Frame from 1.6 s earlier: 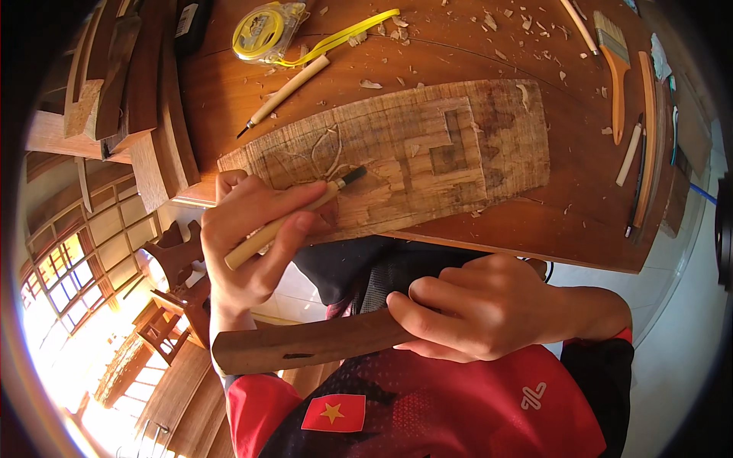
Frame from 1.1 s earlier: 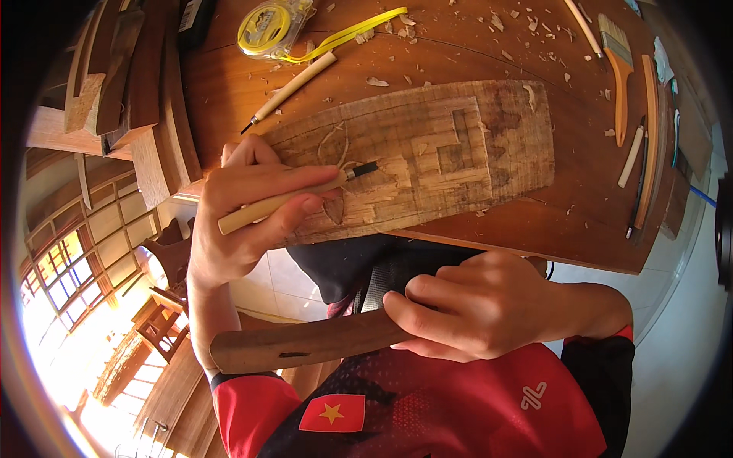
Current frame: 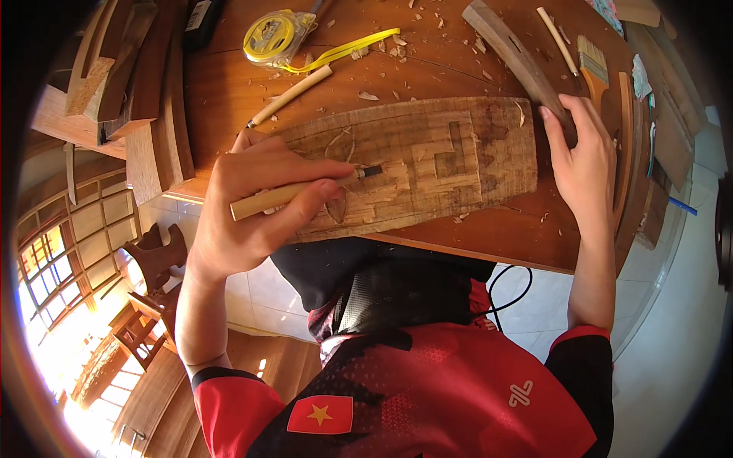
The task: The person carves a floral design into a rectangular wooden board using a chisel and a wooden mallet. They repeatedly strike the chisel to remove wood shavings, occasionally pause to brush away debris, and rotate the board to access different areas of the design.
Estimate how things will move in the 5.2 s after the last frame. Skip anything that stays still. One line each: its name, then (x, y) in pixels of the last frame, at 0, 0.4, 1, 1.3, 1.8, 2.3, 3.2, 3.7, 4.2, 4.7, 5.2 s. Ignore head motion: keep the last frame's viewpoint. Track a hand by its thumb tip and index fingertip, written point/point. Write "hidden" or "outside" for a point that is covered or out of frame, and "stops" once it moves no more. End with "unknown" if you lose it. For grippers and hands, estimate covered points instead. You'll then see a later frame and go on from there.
carved wooden board: (392, 166) (392, 166) (392, 166) (392, 166) (369, 170) (431, 42) (548, 45) (494, 20) outside (511, 8) (531, 35)
flat chisel with pale wooden handle: (306, 190) (308, 184) (448, 70) (490, 142) (448, 131) (558, 42) (586, 117) (616, 247) (651, 109) (691, 111) (691, 158)
long dark wooden stick mallet: (533, 74) (532, 79) (562, 164) stops
left hand: (326, 193)/(340, 168) (331, 183)/(336, 168) (438, 134)/(424, 89) (366, 217)/(279, 121) (327, 241)/(311, 129) (303, 74)/outside unknown
right hand: (547, 109)/(561, 99) (540, 109)/(553, 98) (457, 147)/(456, 114) (450, 136)/(449, 127) (417, 140)/(399, 104) (480, 96)/(514, 33) (542, 86)/(534, 47) (597, 226)/(623, 183) (636, 80)/(615, 46) unknown

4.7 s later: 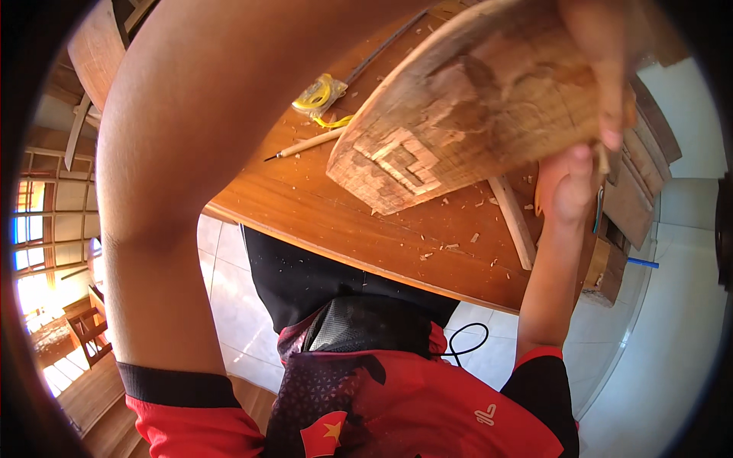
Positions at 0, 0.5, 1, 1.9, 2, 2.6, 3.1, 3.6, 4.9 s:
carved wooden board: (481, 103) (494, 123) (506, 139) (509, 146) (510, 149) (513, 165) (461, 208) (410, 198) (383, 217)
flat chisel with pale wooden handle: (602, 158) (613, 196) (614, 229) (610, 238) (608, 246) (593, 269) (588, 253) (583, 238) (451, 230)
left hand: (500, 36)/(482, 11) (278, 277)/(271, 260) (253, 241)/(242, 219) (319, 270)/(327, 257) (343, 298)/(351, 292) (386, 298)/(385, 292) (380, 256)/(403, 165) (329, 235)/(356, 154) (312, 250)/(346, 176)
right hand: (578, 130)/(588, 89) (592, 150)/(593, 127) (598, 180)/(599, 150) (605, 191)/(605, 161) (605, 201)/(606, 170) (597, 227)/(601, 196) (545, 237)/(543, 210) (606, 236)/(572, 214) (431, 232)/(429, 223)

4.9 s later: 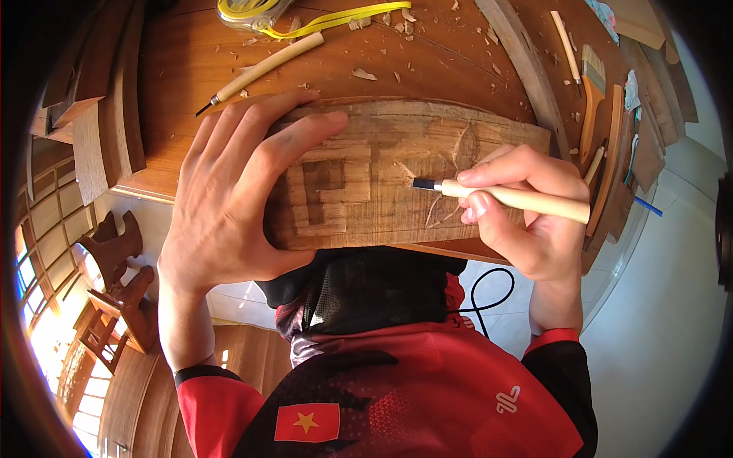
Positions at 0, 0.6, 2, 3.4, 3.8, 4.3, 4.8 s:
carved wooden board: (395, 174) (391, 177) (385, 185) (384, 186) (388, 186) (389, 172) (390, 173)
flat chisel with pale wooden handle: (502, 197) (488, 198) (499, 227) (478, 215) (480, 211) (481, 177) (467, 223)
left hand: (292, 225)/(327, 116) (290, 226)/(330, 117) (284, 237)/(323, 125) (281, 235)/(320, 117) (289, 232)/(324, 115) (281, 224)/(322, 105) (280, 226)/(319, 105)
right hand: (471, 197)/(469, 184) (464, 197)/(466, 175) (479, 206)/(457, 190) (468, 216)/(453, 192) (474, 209)/(454, 186) (475, 171)/(448, 158) (463, 218)/(448, 187)

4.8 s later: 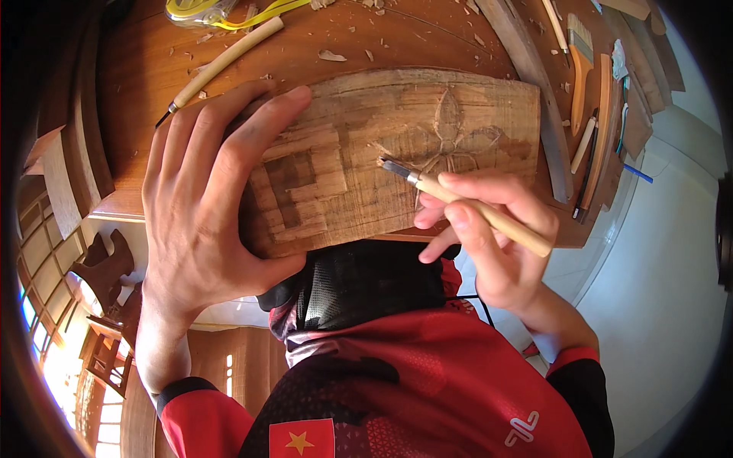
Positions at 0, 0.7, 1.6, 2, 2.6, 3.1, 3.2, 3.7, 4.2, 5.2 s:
carved wooden board: (376, 158) (376, 158) (387, 144) (368, 143) stops
flat chisel with pale wooden handle: (466, 206) (473, 181) (454, 230) (530, 202) (527, 137) (517, 131) (510, 129) (529, 135) (530, 137) (508, 136)
left hand: (264, 227)/(292, 91) (266, 229)/(291, 91) (277, 224)/(298, 84) (305, 202)/(314, 111) (327, 170)/(350, 155) (327, 163)/(356, 147) (320, 166)/(356, 148) (247, 79)/(261, 63) (337, 159)/(364, 135) (336, 165)/(351, 150)
right hand: (461, 202)/(442, 168) (471, 165)/(439, 153) (431, 213)/(425, 189) (498, 184)/(505, 164) (518, 129)/(501, 115) (503, 121)/(493, 109) (503, 116)/(491, 105) (524, 118)/(509, 111) (525, 121)/(513, 109) (497, 125)/(489, 116)

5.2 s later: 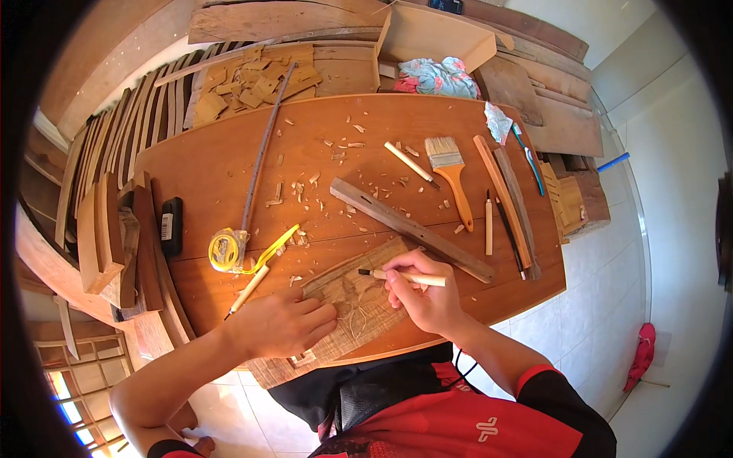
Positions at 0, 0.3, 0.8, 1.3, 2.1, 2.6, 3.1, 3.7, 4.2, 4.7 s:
flat chisel with pale wooden handle: (402, 277) (412, 281) (352, 293) (282, 323) (281, 341) (285, 341) hidden hidden (292, 341) (280, 348)
long dark wooden stick mallet: (413, 231) (413, 231) (413, 231) (413, 231) (413, 231) (289, 281) (298, 332) (321, 332) (313, 309) (339, 293)
left hand: (314, 333)/(319, 323) (309, 326)/(307, 318) (321, 349)/(307, 324) (301, 326)/(277, 297) (287, 340)/(281, 334) (291, 342)/(281, 335) (291, 342)/(285, 340) (293, 347)/(294, 346) (290, 343)/(291, 346) (268, 347)/(278, 353)
right hand: (389, 277)/(386, 272) (391, 283)/(389, 274) (343, 310)/(335, 300) (311, 329)/(311, 315) (429, 245)/(436, 221) (398, 283)/(363, 252) (358, 322)/(299, 306) (392, 322)/(334, 298) (398, 303)/(350, 280) (346, 311)/(344, 292)

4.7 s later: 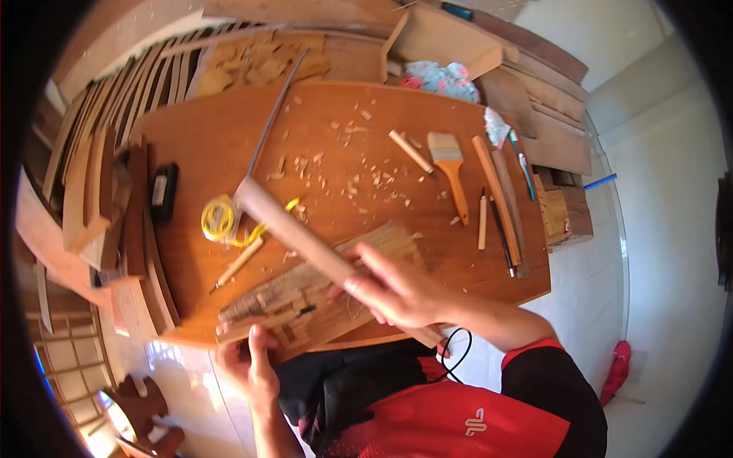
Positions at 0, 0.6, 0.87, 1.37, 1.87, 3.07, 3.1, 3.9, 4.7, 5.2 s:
flat chisel with pale wooden handle: (269, 324) (263, 314) (261, 307) (261, 311) (258, 316) (261, 315) (260, 315) (257, 325) (260, 335) (262, 339)
long dark wooden stick mallet: (338, 269) (300, 284) (290, 286) (281, 295) (279, 301) (282, 299) (281, 299) (279, 305) (279, 313) (283, 316)
left hand: (257, 322)/(266, 330) (248, 312)/(258, 328) (254, 304)/(260, 315) (253, 306)/(257, 316) (246, 309)/(253, 320) (247, 309)/(255, 319) (248, 310)/(255, 320) (242, 321)/(252, 324) (244, 328)/(253, 334) (249, 335)/(257, 335)
right hand: (347, 285)/(344, 268) (323, 308)/(321, 276) (319, 307)/(312, 276) (312, 310)/(307, 281) (302, 316)/(297, 288) (313, 312)/(306, 284) (313, 312)/(305, 284) (314, 316)/(307, 289) (315, 322)/(307, 297) (320, 325)/(310, 298)

